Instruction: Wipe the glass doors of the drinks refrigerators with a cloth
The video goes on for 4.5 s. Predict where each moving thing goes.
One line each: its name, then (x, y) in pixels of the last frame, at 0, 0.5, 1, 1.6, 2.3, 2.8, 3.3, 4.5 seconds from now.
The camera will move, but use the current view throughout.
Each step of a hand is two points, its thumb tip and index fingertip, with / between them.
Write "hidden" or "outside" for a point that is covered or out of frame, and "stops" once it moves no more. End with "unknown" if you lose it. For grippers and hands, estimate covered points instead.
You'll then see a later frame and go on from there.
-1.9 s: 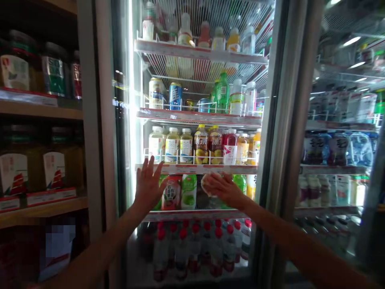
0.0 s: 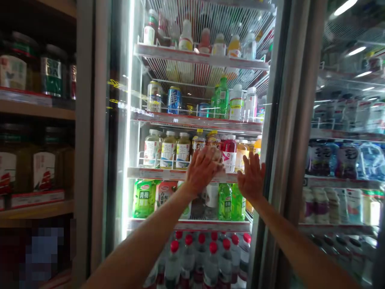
small beige cleaning cloth: (211, 158) (191, 162) (166, 156) (161, 149) (138, 145) (170, 172) (173, 174) (153, 135)
left hand: (210, 166)/(209, 161) (189, 167)/(193, 156) (173, 165)/(176, 153) (170, 160)/(172, 147) (165, 159)/(164, 145) (165, 178)/(171, 168) (171, 181)/(178, 171) (173, 151)/(174, 137)

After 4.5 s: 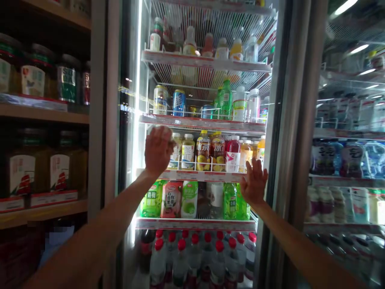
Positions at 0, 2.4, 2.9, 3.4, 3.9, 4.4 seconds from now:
small beige cleaning cloth: (162, 136) (259, 160) (241, 171) (221, 184) (248, 174) (239, 175)
left hand: (181, 151)/(183, 138) (178, 172)/(172, 153) (174, 184)/(169, 167) (170, 193)/(167, 177) (165, 201)/(165, 184) (160, 205)/(161, 188)
right hand: (241, 176)/(248, 162) (247, 167)/(245, 153) (228, 183)/(231, 167) (228, 189)/(226, 175) (234, 184)/(233, 172) (227, 189)/(225, 176)

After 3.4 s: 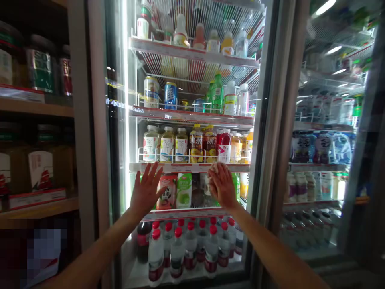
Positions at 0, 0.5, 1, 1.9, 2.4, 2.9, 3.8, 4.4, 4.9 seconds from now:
small beige cleaning cloth: (215, 174) (239, 164) (231, 165) (213, 185) (238, 169) (174, 193) (216, 171) (248, 169) (253, 163)
left hand: (166, 186)/(163, 170) (161, 194)/(161, 177) (156, 198)/(157, 181) (149, 209)/(147, 190) (146, 213)/(145, 193) (131, 213)/(133, 195) (151, 212)/(154, 195) (167, 210)/(172, 194) (173, 207)/(177, 191)
right hand: (220, 178)/(219, 166) (226, 174)/(225, 163) (220, 178)/(218, 167) (223, 189)/(215, 180) (222, 184)/(220, 172) (181, 192)/(171, 185) (215, 182)/(208, 174) (242, 182)/(238, 173) (246, 177)/(243, 167)

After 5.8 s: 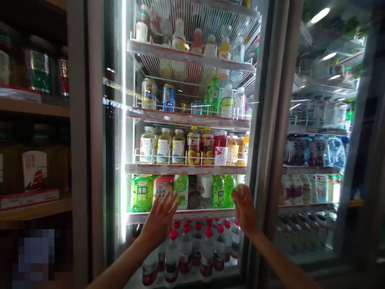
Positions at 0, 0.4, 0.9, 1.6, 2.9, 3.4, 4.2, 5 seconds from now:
small beige cleaning cloth: (239, 193) (237, 195) (223, 197) (196, 180) (186, 137) (169, 150) (218, 116) (203, 102)
left hand: (174, 215)/(181, 200) (177, 213)/(185, 199) (172, 216)/(182, 202) (155, 193)/(159, 178) (147, 189)/(149, 172) (140, 206)/(145, 186) (151, 177)/(153, 162) (169, 120)/(167, 103)
right hand: (237, 196)/(232, 185) (237, 198)/(230, 188) (226, 198)/(216, 194) (201, 180)/(190, 174) (189, 147)/(180, 134) (172, 156)/(166, 151) (209, 132)/(208, 120) (215, 103)/(209, 94)

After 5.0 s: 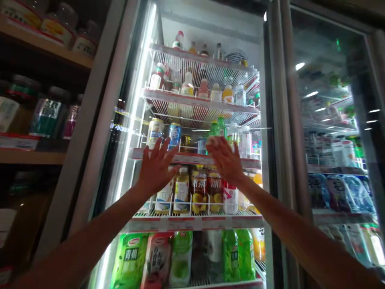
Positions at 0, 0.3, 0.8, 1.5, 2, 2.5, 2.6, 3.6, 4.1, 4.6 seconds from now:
small beige cleaning cloth: (214, 145) (206, 119) (238, 73) (225, 63) (185, 60) (208, 81) (213, 86) (175, 65) (168, 67) (206, 88)
left hand: (178, 166)/(177, 148) (173, 135)/(173, 118) (156, 88)/(157, 71) (223, 68)/(223, 53) (201, 62)/(198, 58) unknown
right hand: (227, 147)/(220, 138) (222, 120)/(216, 110) (223, 86)/(221, 77) (223, 85)/(227, 62) (252, 90)/(256, 74) (248, 92)/(250, 81) (252, 91)/(255, 81) (257, 95)/(260, 87) (257, 96)/(260, 90) (257, 96)/(260, 91)

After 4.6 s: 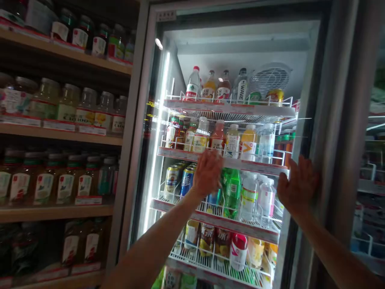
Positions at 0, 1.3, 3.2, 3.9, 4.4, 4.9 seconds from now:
small beige cleaning cloth: (212, 164) (239, 194) (223, 166) (201, 165) (180, 142) (183, 137)
left hand: (210, 167)/(214, 157) (242, 199)/(248, 188) (220, 166)/(226, 156) (197, 159)/(202, 148) (190, 149)/(193, 137) (198, 146)/(200, 134)
right hand: (280, 173)/(289, 160) (280, 179)/(286, 163) (258, 163)/(266, 149) (258, 165)/(262, 152) stops

